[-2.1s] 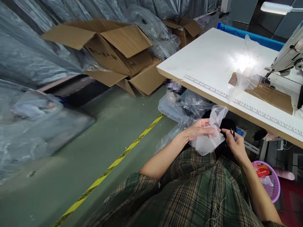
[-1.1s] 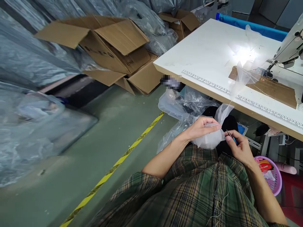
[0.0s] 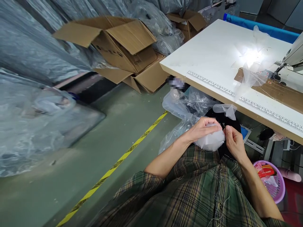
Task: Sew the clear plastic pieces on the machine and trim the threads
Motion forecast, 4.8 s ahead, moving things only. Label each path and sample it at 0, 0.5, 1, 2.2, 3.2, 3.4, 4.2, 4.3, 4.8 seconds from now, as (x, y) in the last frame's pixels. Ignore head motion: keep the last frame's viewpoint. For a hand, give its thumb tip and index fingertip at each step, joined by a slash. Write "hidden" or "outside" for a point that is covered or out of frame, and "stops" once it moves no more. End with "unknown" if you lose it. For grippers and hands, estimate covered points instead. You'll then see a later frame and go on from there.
blue-handled thread snips: (224, 128) (238, 131) (237, 131) (230, 134) (236, 141) (251, 136) (242, 135) (241, 130) (233, 117)
translucent white plastic piece: (211, 138) (215, 137) (214, 139) (215, 141) (213, 141) (225, 141) (209, 135) (209, 134) (208, 137)
left hand: (223, 129)/(219, 130) (222, 128)/(217, 119) (228, 131)/(229, 126) (229, 135)/(224, 138) (230, 136)/(228, 135) (224, 141)/(226, 128) (221, 141)/(223, 130) (220, 143)/(223, 131) (214, 116)/(217, 110)
right hand: (227, 126)/(223, 136) (228, 128)/(226, 130) (228, 131)/(225, 131) (234, 134)/(229, 144) (229, 136)/(229, 135) (239, 129)/(237, 134) (235, 130)/(237, 132) (233, 123)/(236, 124) (229, 112)/(232, 111)

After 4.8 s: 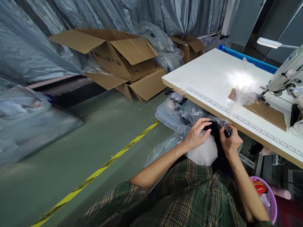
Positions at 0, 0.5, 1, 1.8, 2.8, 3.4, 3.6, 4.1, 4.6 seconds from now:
blue-handled thread snips: (227, 131) (239, 147) (232, 153) (219, 141) (216, 142) (224, 149) (228, 154) (233, 151) (232, 152)
translucent white plastic piece: (220, 122) (214, 143) (213, 156) (207, 153) (205, 153) (208, 155) (209, 154) (211, 156) (206, 156)
translucent white plastic piece: (237, 102) (232, 112) (227, 123) stops
left hand: (210, 130)/(213, 124) (220, 141)/(217, 142) (218, 145)/(214, 140) (216, 144)/(215, 143) (216, 143)/(214, 144) (217, 141)/(215, 143) (216, 139)/(214, 140) (218, 139)/(211, 147) (219, 151)/(221, 146)
right hand: (223, 126)/(226, 126) (231, 138)/(231, 141) (223, 148)/(220, 153) (221, 140)/(219, 152) (217, 141)/(217, 152) (220, 147)/(215, 154) (228, 144)/(217, 151) (221, 147)/(219, 147) (222, 147)/(222, 149)

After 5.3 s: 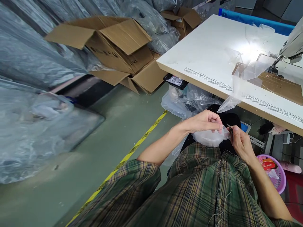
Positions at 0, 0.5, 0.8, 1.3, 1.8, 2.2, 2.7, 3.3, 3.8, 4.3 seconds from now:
blue-handled thread snips: (230, 129) (226, 129) (225, 131) (227, 133) (226, 131) (233, 133) (236, 133) (226, 129) (231, 130) (238, 139)
left hand: (223, 130)/(220, 130) (222, 132)/(220, 132) (222, 134)/(219, 135) (223, 135)/(220, 136) (223, 135)/(221, 136) (227, 134)/(224, 130) (226, 135)/(224, 134) (226, 132)/(222, 133) (227, 136)/(226, 115) (210, 138)/(215, 126)
right hand: (234, 126)/(224, 135) (226, 129)/(227, 139) (225, 130)/(227, 143) (226, 130)/(230, 143) (226, 129)/(230, 142) (222, 131)/(224, 137) (229, 130)/(227, 136) (227, 128)/(224, 134) (220, 129)/(223, 133) (230, 135)/(231, 140)

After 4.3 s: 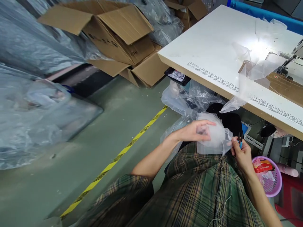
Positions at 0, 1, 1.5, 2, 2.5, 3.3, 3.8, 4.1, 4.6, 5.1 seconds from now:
blue-handled thread snips: (240, 142) (240, 128) (233, 148) (228, 131) (226, 130) (231, 136) (239, 127) (232, 154) (228, 131) (222, 127)
translucent white plastic piece: (234, 102) (227, 120) (212, 146) (210, 137) (209, 137) (212, 135) (212, 135) hidden hidden hidden
translucent white plastic piece: hidden (240, 111) (240, 111) (240, 111) (240, 111) (240, 111) (236, 108) (217, 145) (211, 141) (212, 137)
translucent white plastic piece: hidden hidden hidden hidden hidden hidden hidden (245, 116) (228, 110) (228, 110)
left hand: (212, 140)/(216, 127) (221, 128)/(221, 127) (228, 135)/(228, 140) (224, 132)/(221, 133) (222, 131)/(221, 134) (221, 130)/(222, 122) (218, 117)/(222, 112) (229, 131)/(228, 127) (224, 134)/(221, 131) (221, 132)/(221, 132)
right hand: (233, 137)/(232, 142) (228, 123)/(227, 128) (219, 146)/(219, 148) (231, 128)/(225, 140) (227, 127)/(223, 137) (222, 132)/(225, 135) (228, 120)/(228, 123) (220, 146)/(220, 148) (226, 133)/(223, 138) (223, 126)/(223, 138)

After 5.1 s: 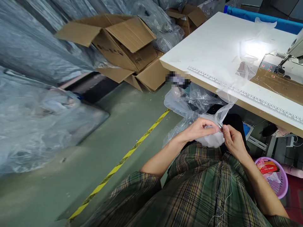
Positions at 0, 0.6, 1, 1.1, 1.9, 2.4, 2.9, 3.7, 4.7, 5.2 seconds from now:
blue-handled thread snips: (221, 127) (222, 128) (229, 137) (232, 134) (230, 151) (221, 130) (220, 128) (236, 128) (236, 131) (232, 138)
translucent white plastic piece: (211, 136) (209, 135) (206, 141) (211, 135) hidden hidden hidden hidden hidden hidden
translucent white plastic piece: (224, 108) (224, 108) (224, 108) (224, 108) (209, 141) (203, 137) (203, 137) (215, 133) (214, 139) (216, 137)
left hand: (221, 131)/(221, 132) (223, 130)/(220, 134) (221, 133)/(222, 129) (219, 133)/(221, 121) (223, 133)/(220, 135) (216, 128)/(215, 130) (216, 128)/(216, 131) (217, 124)/(214, 115) (227, 135)/(226, 134) (226, 134)/(220, 134)
right hand: (222, 126)/(223, 137) (223, 127)/(222, 137) (220, 136)/(223, 142) (224, 130)/(228, 132) (216, 147)/(212, 148) (223, 126)/(221, 140) (221, 125)/(219, 136) (226, 129)/(225, 130) (227, 131)/(227, 138) (236, 131)/(226, 141)

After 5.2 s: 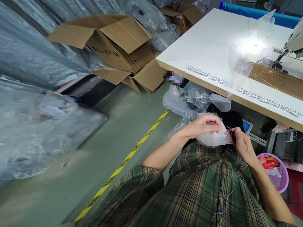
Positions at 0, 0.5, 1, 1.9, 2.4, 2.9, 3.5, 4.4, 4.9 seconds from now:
blue-handled thread snips: (232, 134) (226, 131) (235, 128) (236, 135) (242, 122) (232, 124) (226, 122) (220, 120) (234, 124)
translucent white plastic piece: (215, 134) (214, 136) (214, 136) (212, 130) (209, 131) hidden hidden hidden hidden
translucent white plastic piece: (221, 103) (221, 103) (221, 103) (221, 103) (217, 97) (206, 124) (210, 130) (207, 131) (211, 131)
left hand: (225, 131)/(219, 131) (225, 134)/(221, 133) (226, 133)/(220, 133) (212, 122)/(212, 114) (218, 102)/(213, 98) (219, 121)/(221, 110) (222, 124)/(219, 122) (220, 123)/(218, 125) (214, 116)/(210, 127)
right hand: (235, 128)/(226, 138) (227, 131)/(226, 140) (238, 124)/(227, 132) (230, 129)/(230, 136) (234, 116)/(231, 125) (220, 121)/(219, 126) (229, 118)/(226, 132) (221, 118)/(222, 129) (224, 124)/(223, 125)

